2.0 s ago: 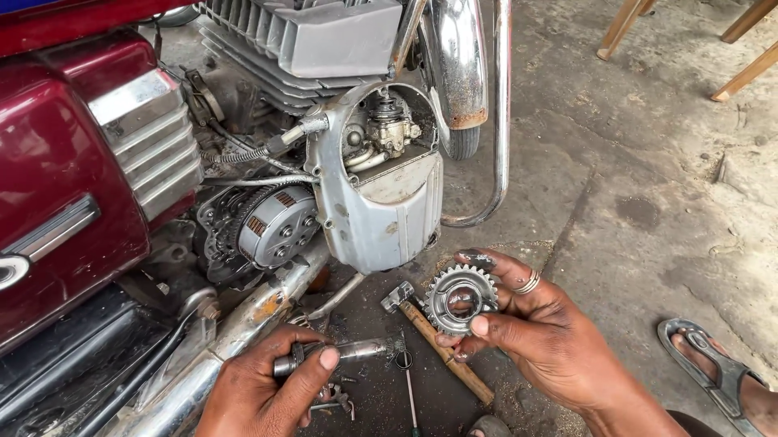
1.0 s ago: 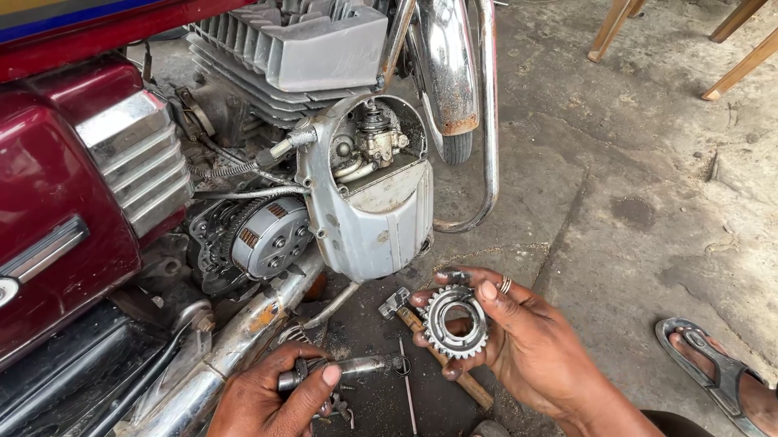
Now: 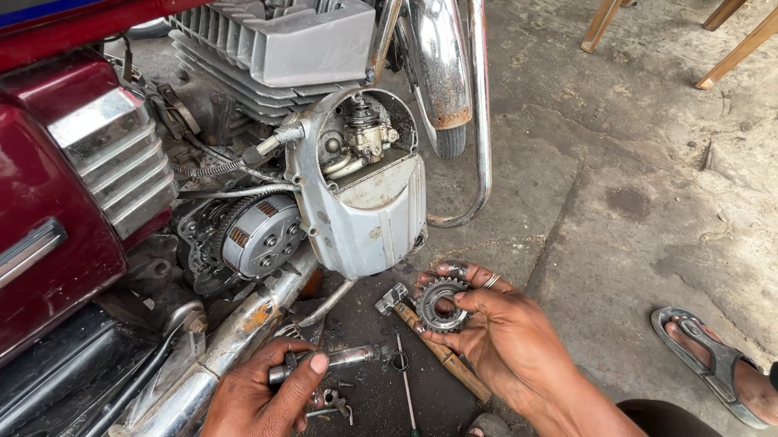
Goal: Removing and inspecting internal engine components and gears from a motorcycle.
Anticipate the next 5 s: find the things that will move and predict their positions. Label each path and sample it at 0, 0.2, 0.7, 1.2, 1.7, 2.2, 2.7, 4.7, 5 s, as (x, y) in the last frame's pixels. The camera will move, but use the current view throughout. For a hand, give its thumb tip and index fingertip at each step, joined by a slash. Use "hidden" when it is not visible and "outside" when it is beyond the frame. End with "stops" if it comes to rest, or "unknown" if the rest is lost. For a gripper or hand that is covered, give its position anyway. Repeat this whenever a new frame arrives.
toothed metal gear: (445, 305) (446, 299) (446, 296) (436, 295) (450, 285) (395, 363) (375, 398) (527, 325) (549, 323)
splined steel shaft: (331, 362) (328, 363) (340, 366) (339, 364) (336, 337) (319, 323) (341, 330) hidden hidden
yellow plastic bushing: hidden hidden hidden hidden (336, 395) (342, 378) (359, 385) (508, 318) (508, 318)
left hand: (324, 350)/(314, 355) (325, 350)/(314, 356) (331, 353)/(322, 362) (324, 356)/(327, 362) (290, 332)/(321, 358) (261, 333)/(307, 330) (291, 341)/(328, 339) unknown
right hand: (457, 292)/(443, 274) (461, 287)/(449, 269) (491, 253)/(445, 260) (462, 279)/(449, 267) (481, 251)/(450, 252) (403, 339)/(389, 327) (358, 424)/(343, 378) (526, 319)/(526, 310) (552, 317)/(552, 310)

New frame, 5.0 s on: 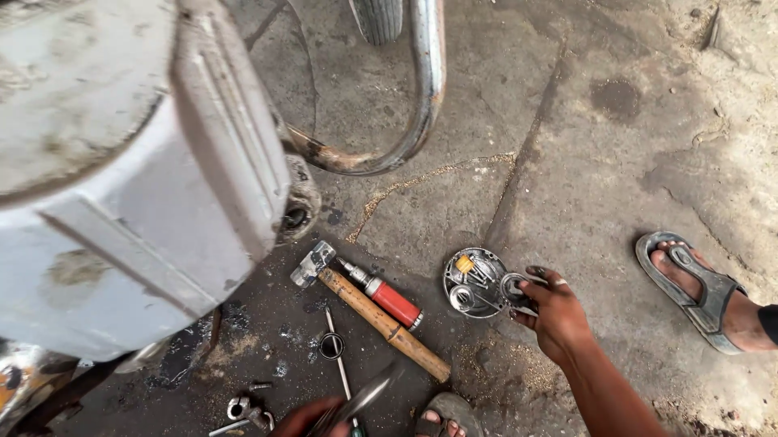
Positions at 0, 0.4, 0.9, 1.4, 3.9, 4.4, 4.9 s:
toothed metal gear: (519, 291) (536, 311) (525, 297) (498, 289) hidden hidden hidden
splined steel shaft: hidden (448, 276) (431, 252) (428, 244) hidden hidden hidden
right hand: (523, 284)/(523, 271) (547, 304)/(549, 299) (538, 291)/(539, 285) (508, 285)/(511, 277) unknown

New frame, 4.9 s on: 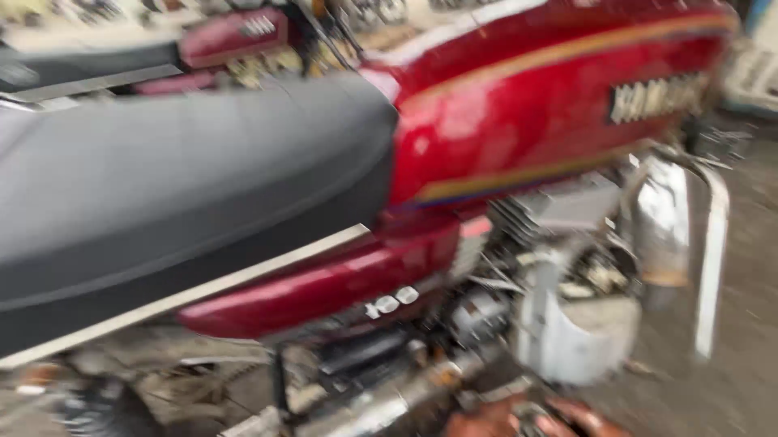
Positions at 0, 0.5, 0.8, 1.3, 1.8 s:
toothed metal gear: hidden (524, 422) (515, 418) (518, 431) (503, 434)

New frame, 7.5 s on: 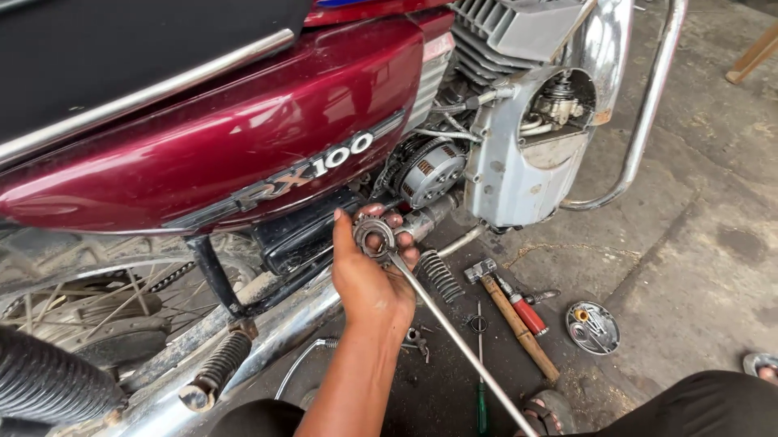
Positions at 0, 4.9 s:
left hand: (334, 217)/(374, 215) (312, 209)/(378, 215)

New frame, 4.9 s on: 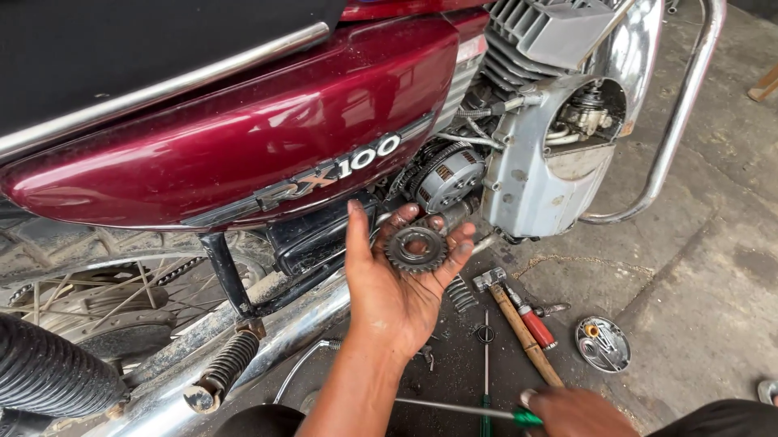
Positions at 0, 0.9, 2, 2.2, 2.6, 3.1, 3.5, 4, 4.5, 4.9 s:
toothed metal gear: (416, 249) (484, 285) (484, 293) (485, 293) (485, 291) (482, 302) (483, 301) (482, 301) (479, 299) (494, 342)
long green-handled screwdriver: (486, 412) (482, 323) (491, 328) (492, 327) (489, 327) (480, 336) (480, 336) (479, 334) (478, 338) (473, 324)
left hand: (344, 208)/(411, 218) (445, 245)/(487, 263) (440, 248)/(483, 269) (438, 248)/(486, 267) (438, 253)/(490, 259) (446, 248)/(488, 259) (454, 244)/(489, 262) (456, 246)/(489, 262) (432, 246)/(475, 255) (438, 255)/(470, 267)
right hand: (534, 431)/(535, 415) (493, 322)/(501, 305) (496, 319)/(504, 305) (498, 318)/(508, 305) (500, 317)/(508, 305) (495, 314)/(499, 298) (498, 313)/(500, 299) (499, 315)/(499, 301) (491, 311)/(489, 305) (497, 317)/(485, 311)

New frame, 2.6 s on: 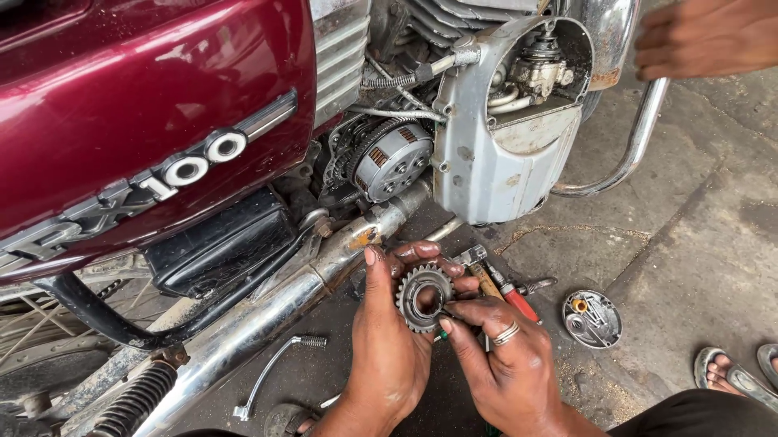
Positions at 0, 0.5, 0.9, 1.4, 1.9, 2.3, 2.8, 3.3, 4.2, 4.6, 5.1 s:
toothed metal gear: (425, 299) (429, 306) (431, 306) (430, 305) (423, 305) (445, 355) hidden hidden (428, 340) (425, 334) (443, 338)
long green-handled screwdriver: (435, 339) (434, 342) (433, 343) (433, 340) (433, 345) (426, 328) (405, 340) (322, 400) (427, 340) (455, 319) (350, 376)
left hand: (365, 255)/(433, 256) (371, 250)/(431, 256) (384, 243)/(433, 258) (388, 244)/(432, 259) (362, 245)/(419, 249) (374, 253)/(418, 263) (340, 219)/(366, 219) (326, 230)/(350, 231) (412, 283)/(409, 293) (410, 274)/(452, 309) (415, 281)/(456, 296)
right hand: (450, 325)/(458, 310) (451, 315)/(457, 295) (454, 315)/(457, 297) (456, 316)/(456, 299) (447, 312)/(446, 304) (454, 319)/(440, 312) (558, 221)/(541, 222) (572, 183)/(555, 167) (654, 146)/(608, 172) (638, 154)/(631, 150) (647, 148)/(613, 175)

